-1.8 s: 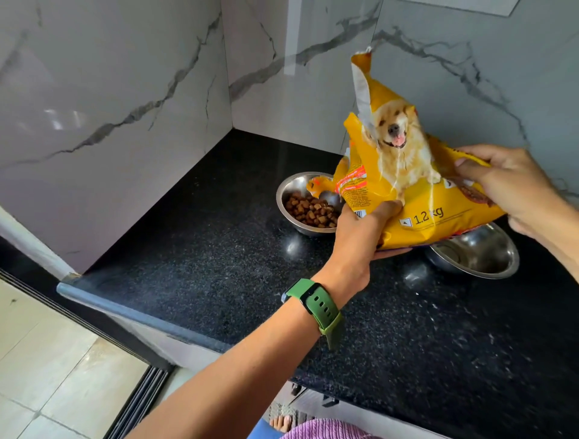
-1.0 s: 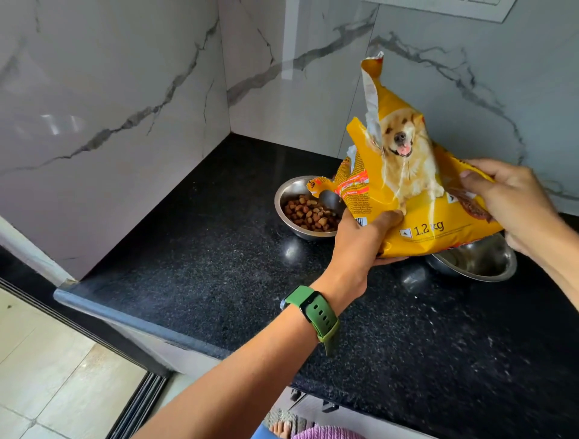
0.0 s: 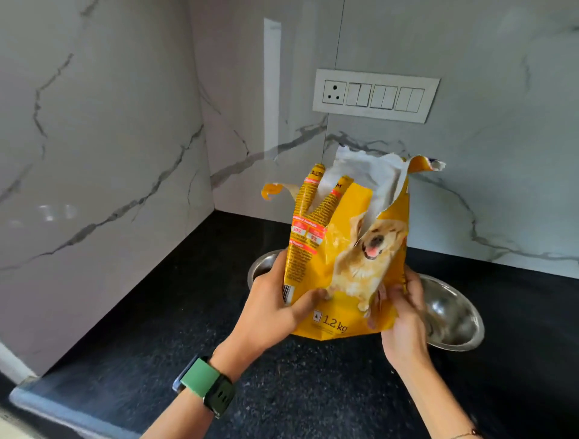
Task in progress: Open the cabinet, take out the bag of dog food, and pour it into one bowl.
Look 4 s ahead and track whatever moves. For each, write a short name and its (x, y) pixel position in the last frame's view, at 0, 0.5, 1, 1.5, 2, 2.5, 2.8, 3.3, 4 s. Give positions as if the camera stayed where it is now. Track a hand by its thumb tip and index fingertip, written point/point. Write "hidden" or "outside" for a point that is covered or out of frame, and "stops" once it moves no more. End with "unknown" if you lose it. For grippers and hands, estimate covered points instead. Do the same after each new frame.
yellow Pedigree dog food bag: (351, 252) (361, 271) (347, 307) (345, 321) (340, 332) (337, 354) (337, 360) (340, 359) hidden
left hand: (324, 289)/(314, 255) (305, 300)/(315, 294) (303, 342)/(311, 297) (360, 309)/(287, 255) (318, 265)/(321, 282) (322, 300)/(331, 274) (337, 354)/(330, 324) (319, 343)/(326, 317) outside
right hand: (386, 279)/(388, 259) (388, 326)/(382, 288) (371, 317)/(374, 271) (379, 261)/(375, 261) (358, 255)/(351, 276) (354, 298)/(349, 276) (342, 374)/(352, 293) (350, 346)/(369, 314) outside

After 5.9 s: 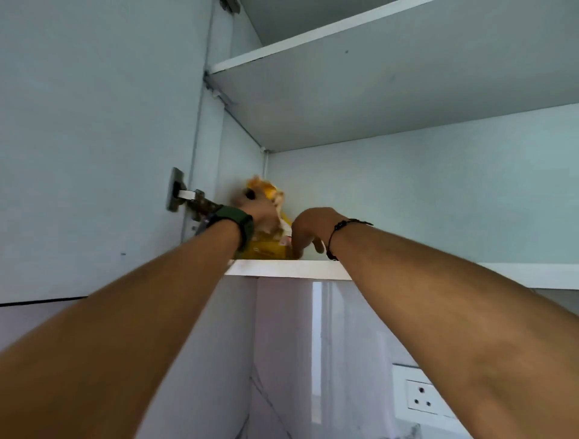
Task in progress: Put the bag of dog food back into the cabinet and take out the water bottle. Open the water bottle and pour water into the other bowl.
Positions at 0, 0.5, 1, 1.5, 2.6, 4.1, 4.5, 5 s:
yellow Pedigree dog food bag: (266, 222) (302, 207) hidden hidden hidden hidden hidden hidden
left hand: (281, 229)/(268, 204) (518, 198)/(483, 185) outside outside outside unknown
right hand: (291, 244)/(297, 229) outside outside outside outside unknown

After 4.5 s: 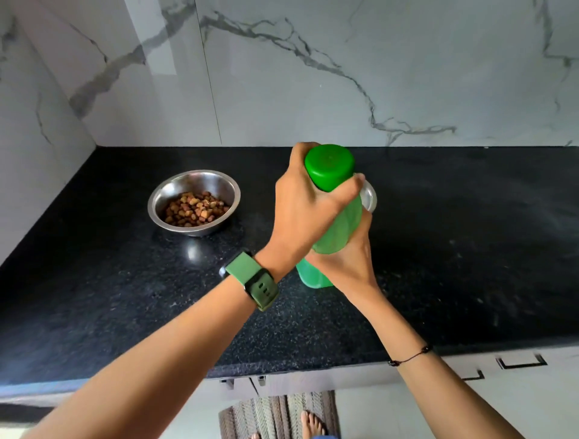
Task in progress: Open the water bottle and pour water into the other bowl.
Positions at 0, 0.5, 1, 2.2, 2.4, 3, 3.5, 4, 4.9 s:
green bottle cap: (329, 165) (354, 163) (358, 161) (357, 159) (355, 159) (354, 159) (356, 156) (353, 158) (297, 137)
left hand: (364, 176)/(330, 153) (378, 184)/(366, 140) (353, 155)/(350, 113) (371, 178)/(349, 140) (360, 185)/(344, 133) (368, 175)/(338, 125) (390, 171)/(340, 133) (367, 186)/(352, 124) (318, 117)/(280, 122)
right hand: (298, 244)/(342, 200) (311, 248)/(354, 208) (310, 248)/(353, 207) (312, 248)/(352, 207) (310, 250)/(352, 207) (311, 248)/(352, 208) (311, 247)/(354, 207) (309, 251)/(352, 209) (311, 249)/(348, 208)

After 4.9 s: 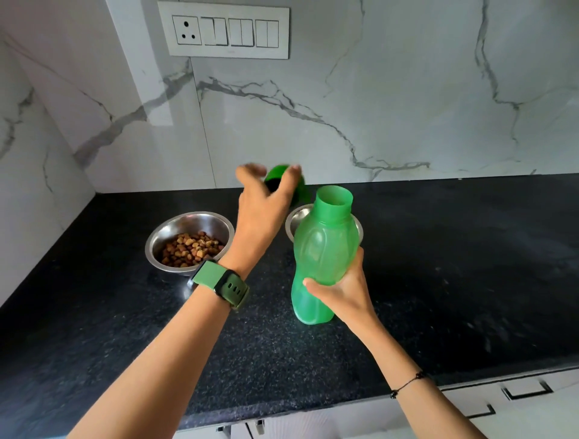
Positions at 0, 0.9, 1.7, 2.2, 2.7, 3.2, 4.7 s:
green plastic water bottle: (323, 259) (395, 232) (406, 237) (409, 242) (412, 250) (419, 251) (421, 245)
green bottle cap: (284, 182) (275, 290) (275, 297) stops
left hand: (301, 165)/(268, 169) (291, 293)/(264, 276) (304, 244)/(304, 246) (301, 244)/(299, 243) stops
right hand: (302, 283)/(335, 241) (375, 252)/(408, 214) (398, 254)/(400, 207) (403, 257)/(402, 209) (406, 264)/(403, 213) (412, 264)/(409, 213) (415, 261)/(409, 210)

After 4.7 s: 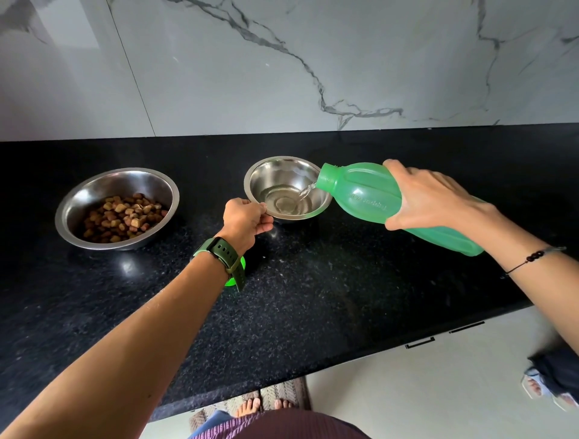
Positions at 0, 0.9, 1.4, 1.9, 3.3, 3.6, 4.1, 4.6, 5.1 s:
green plastic water bottle: (396, 205) (403, 207) (406, 205) (410, 204) (415, 204) (416, 203) (418, 201) (416, 195) (412, 201)
left hand: (262, 204)/(260, 206) (263, 205)/(261, 204) (262, 206)/(261, 205) (262, 205)/(262, 206) (262, 204)/(261, 205) (262, 206)/(262, 207) (262, 205)/(261, 205) (261, 207)/(263, 207) (264, 219)/(259, 226)
right hand: (388, 224)/(386, 165) (391, 224)/(388, 167) (395, 224)/(392, 165) (398, 222)/(394, 163) (400, 223)/(396, 164) (400, 223)/(395, 161) (402, 221)/(397, 159) (398, 218)/(395, 155) (393, 220)/(393, 160)

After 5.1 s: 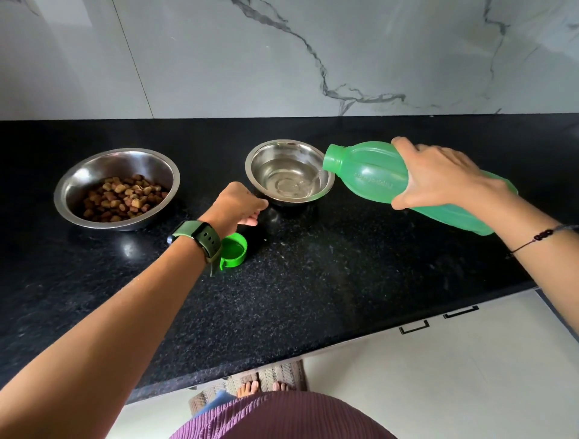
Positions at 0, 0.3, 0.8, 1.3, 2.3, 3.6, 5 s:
green plastic water bottle: (414, 185) (378, 189) (336, 181) (323, 192) (324, 202) (320, 207) (321, 207)
green bottle cap: (232, 250) (232, 250) (239, 266) (311, 58) (372, 105) (365, 115) (373, 114)
left hand: (265, 202)/(260, 209) (265, 210)/(258, 213) (246, 257)/(239, 246) (310, 73)/(307, 21) (355, 133)/(352, 100) (315, 121)/(322, 98) (352, 137)/(346, 104)
right hand: (395, 204)/(396, 144) (361, 204)/(379, 154) (313, 212)/(344, 173) (305, 224)/(334, 177) (300, 214)/(337, 171) (299, 221)/(332, 179) (304, 229)/(329, 175)

